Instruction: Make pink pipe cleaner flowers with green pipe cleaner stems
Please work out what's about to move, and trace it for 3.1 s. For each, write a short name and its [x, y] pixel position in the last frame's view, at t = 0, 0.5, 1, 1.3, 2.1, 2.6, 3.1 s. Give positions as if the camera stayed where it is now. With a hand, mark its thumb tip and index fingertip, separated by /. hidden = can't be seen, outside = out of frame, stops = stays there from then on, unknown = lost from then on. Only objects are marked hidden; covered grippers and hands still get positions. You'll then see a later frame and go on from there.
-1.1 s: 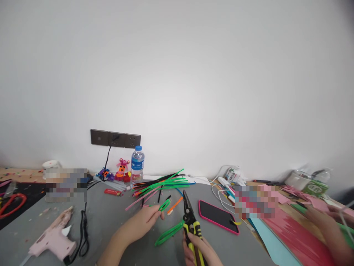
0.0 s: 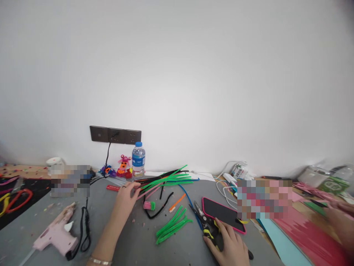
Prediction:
green pipe cleaner: hidden [166, 177] [164, 178] [175, 175] [162, 202] [151, 234] [151, 230]
left hand: [138, 188]/[140, 186] [143, 189]/[144, 190] [138, 182]/[139, 184] [143, 186]/[145, 187] [134, 180]/[133, 179] [155, 191]/[154, 189] [152, 190]/[154, 191]
right hand: [210, 234]/[214, 220] [209, 234]/[212, 220] [203, 216]/[200, 208] [169, 187]/[167, 180] [185, 176]/[182, 180] [154, 194]/[154, 197] [156, 191]/[158, 195]

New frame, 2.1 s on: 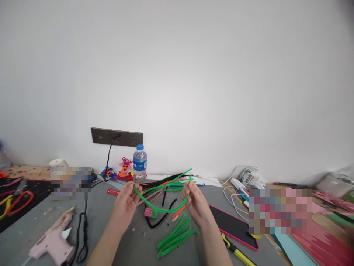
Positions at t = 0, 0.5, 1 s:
green pipe cleaner: [164, 211] [151, 247] [152, 243]
left hand: [134, 185]/[134, 184] [156, 198]/[156, 195] [154, 196]/[156, 198]
right hand: [189, 183]/[187, 186] [156, 201]/[156, 205] [158, 199]/[160, 202]

